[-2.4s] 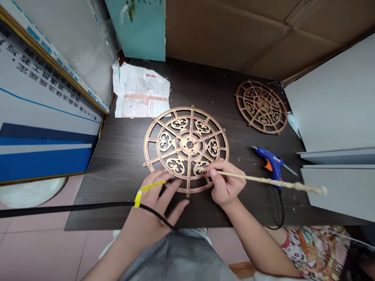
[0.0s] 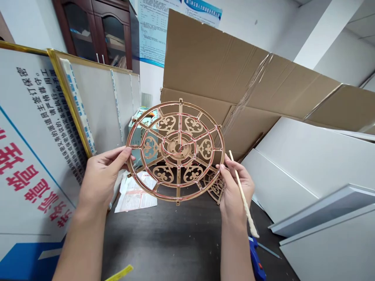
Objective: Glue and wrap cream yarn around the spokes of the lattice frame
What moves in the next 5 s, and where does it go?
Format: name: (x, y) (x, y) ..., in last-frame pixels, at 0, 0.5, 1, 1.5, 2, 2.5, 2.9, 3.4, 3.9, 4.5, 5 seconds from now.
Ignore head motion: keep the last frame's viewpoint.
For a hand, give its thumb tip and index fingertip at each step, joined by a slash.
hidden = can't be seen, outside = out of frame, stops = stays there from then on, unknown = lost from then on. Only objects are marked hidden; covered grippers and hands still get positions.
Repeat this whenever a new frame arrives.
round gold lattice frame: (178, 148) (162, 155) (149, 142) (147, 141) (145, 141) (142, 138) (141, 137) (138, 138) (135, 137) (134, 135) (133, 135)
wooden stick with glue-coated end: (243, 194) (245, 197) (203, 222) (212, 231) (238, 223) (204, 220) (193, 209) (236, 206) (229, 200) (231, 203) (215, 192)
right hand: (220, 165)/(226, 163) (229, 166)/(219, 158) (170, 201)/(175, 216) (191, 211)/(185, 252) (213, 199)/(195, 207) (208, 214)/(175, 227) (188, 192)/(165, 206) (214, 184)/(210, 199) (212, 181)/(203, 191) (223, 181)/(200, 197) (229, 172)/(215, 199)

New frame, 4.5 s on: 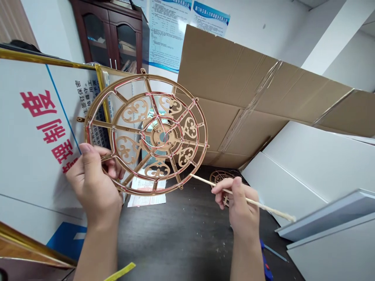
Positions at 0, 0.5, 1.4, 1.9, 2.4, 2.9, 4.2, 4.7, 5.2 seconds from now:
round gold lattice frame: (156, 135) (156, 134) (158, 136) (159, 136) (159, 136) (172, 148) (184, 160) stops
wooden stick with glue-coated end: (243, 197) (228, 187) (238, 211) (252, 211) (252, 203) (250, 183) (257, 186) (250, 189) (253, 188)
left hand: (86, 141)/(112, 161) (83, 141)/(108, 159) (84, 142)/(112, 161) (86, 142)/(113, 160) (85, 142)/(111, 161) (116, 142)/(130, 158) (131, 148)/(140, 164) (133, 150)/(142, 165) (135, 150)/(143, 165)
right hand: (235, 178)/(213, 192) (241, 170)/(227, 194) (245, 187)/(212, 215) (262, 200)/(233, 222) (234, 179)/(223, 177) (249, 176)/(239, 161) (254, 177)/(245, 169) (246, 180)/(236, 172) (246, 176)/(235, 174)

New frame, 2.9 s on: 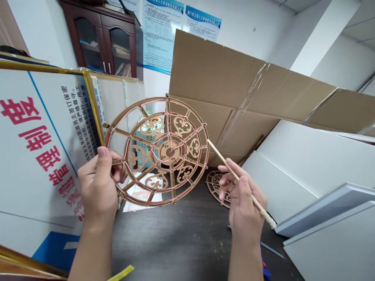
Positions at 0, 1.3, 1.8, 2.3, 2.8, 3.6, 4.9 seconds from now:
round gold lattice frame: (165, 151) (177, 163) (177, 164) (178, 165) (176, 164) (180, 170) (182, 175)
wooden stick with glue-coated end: (241, 183) (248, 185) (241, 188) (244, 187) (246, 192) (240, 193) (238, 191)
left hand: (106, 147)/(121, 163) (121, 152)/(132, 168) (123, 154)/(134, 169) (125, 155)/(135, 169) (125, 154)/(134, 170) (131, 157)/(137, 173) (141, 161)/(142, 175)
right hand: (240, 176)/(230, 161) (245, 177)/(236, 169) (237, 179)/(227, 172) (238, 176)/(227, 174) (247, 184)/(232, 184) (235, 184)/(223, 179) (235, 184)/(226, 176)

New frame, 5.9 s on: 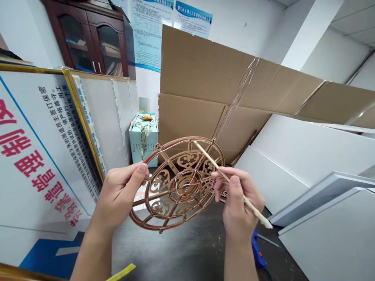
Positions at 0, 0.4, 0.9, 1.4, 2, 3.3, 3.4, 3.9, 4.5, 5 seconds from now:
round gold lattice frame: (180, 184) (179, 185) (179, 185) (178, 187) (179, 188) (174, 178) stops
wooden stick with glue-coated end: (232, 183) (243, 187) (238, 188) (242, 195) (228, 193) (234, 190) (232, 188) (232, 195) (245, 190) (229, 187)
left hand: (146, 167)/(144, 185) (148, 168)/(143, 187) (150, 167)/(143, 188) (151, 168)/(142, 188) (156, 169)/(145, 189) (137, 162)/(136, 182) stops
right hand: (232, 178)/(221, 172) (244, 176)/(229, 173) (239, 178)/(224, 175) (243, 181)/(226, 179) (230, 182)/(213, 182) (232, 178)/(217, 176) (229, 177)/(216, 174) (229, 181)/(213, 181) (245, 180)/(239, 178) (223, 179)/(216, 176)

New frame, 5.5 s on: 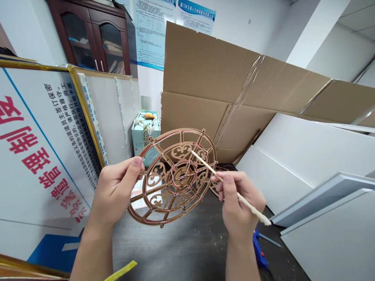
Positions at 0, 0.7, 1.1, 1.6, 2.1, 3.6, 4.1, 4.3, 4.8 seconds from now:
round gold lattice frame: (177, 176) (174, 170) (173, 170) (175, 170) (173, 170) (167, 165) (172, 166) (166, 163) (165, 158)
wooden stick with glue-coated end: (230, 187) (231, 213) (242, 189) (211, 206) (207, 215) (190, 215) (198, 218) (216, 214) (230, 210)
left hand: (140, 159)/(139, 178) (136, 154)/(135, 175) (133, 154)/(135, 174) (134, 155)/(135, 176) (135, 156)/(135, 177) (124, 153)/(130, 174) (126, 153)/(132, 174) (120, 152)/(127, 174) (108, 148)/(121, 166)
right hand: (226, 177)/(217, 177) (246, 205)/(225, 215) (239, 185)/(233, 182) (205, 198)/(196, 199) (194, 206)/(190, 207) (182, 208)/(177, 211) (190, 216)/(182, 218) (209, 203)/(199, 211) (228, 192)/(219, 212)

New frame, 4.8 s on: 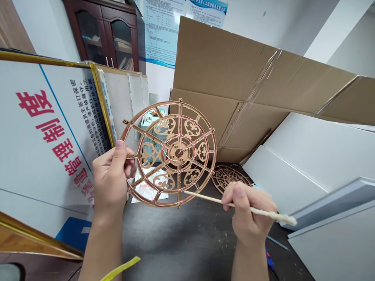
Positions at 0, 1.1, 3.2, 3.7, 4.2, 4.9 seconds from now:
round gold lattice frame: (175, 153) (172, 151) (191, 144) (187, 156) (184, 165) (186, 169)
wooden stick with glue-coated end: (240, 207) (249, 185) (276, 187) (272, 185) stops
left hand: (123, 141)/(134, 159) (121, 139)/(129, 153) (123, 143)/(120, 144) unknown
right hand: (239, 189)/(229, 209) (230, 172)/(229, 166) (247, 170)/(246, 174) (246, 168)/(244, 173) (245, 167)/(243, 174) (242, 167)/(241, 172)

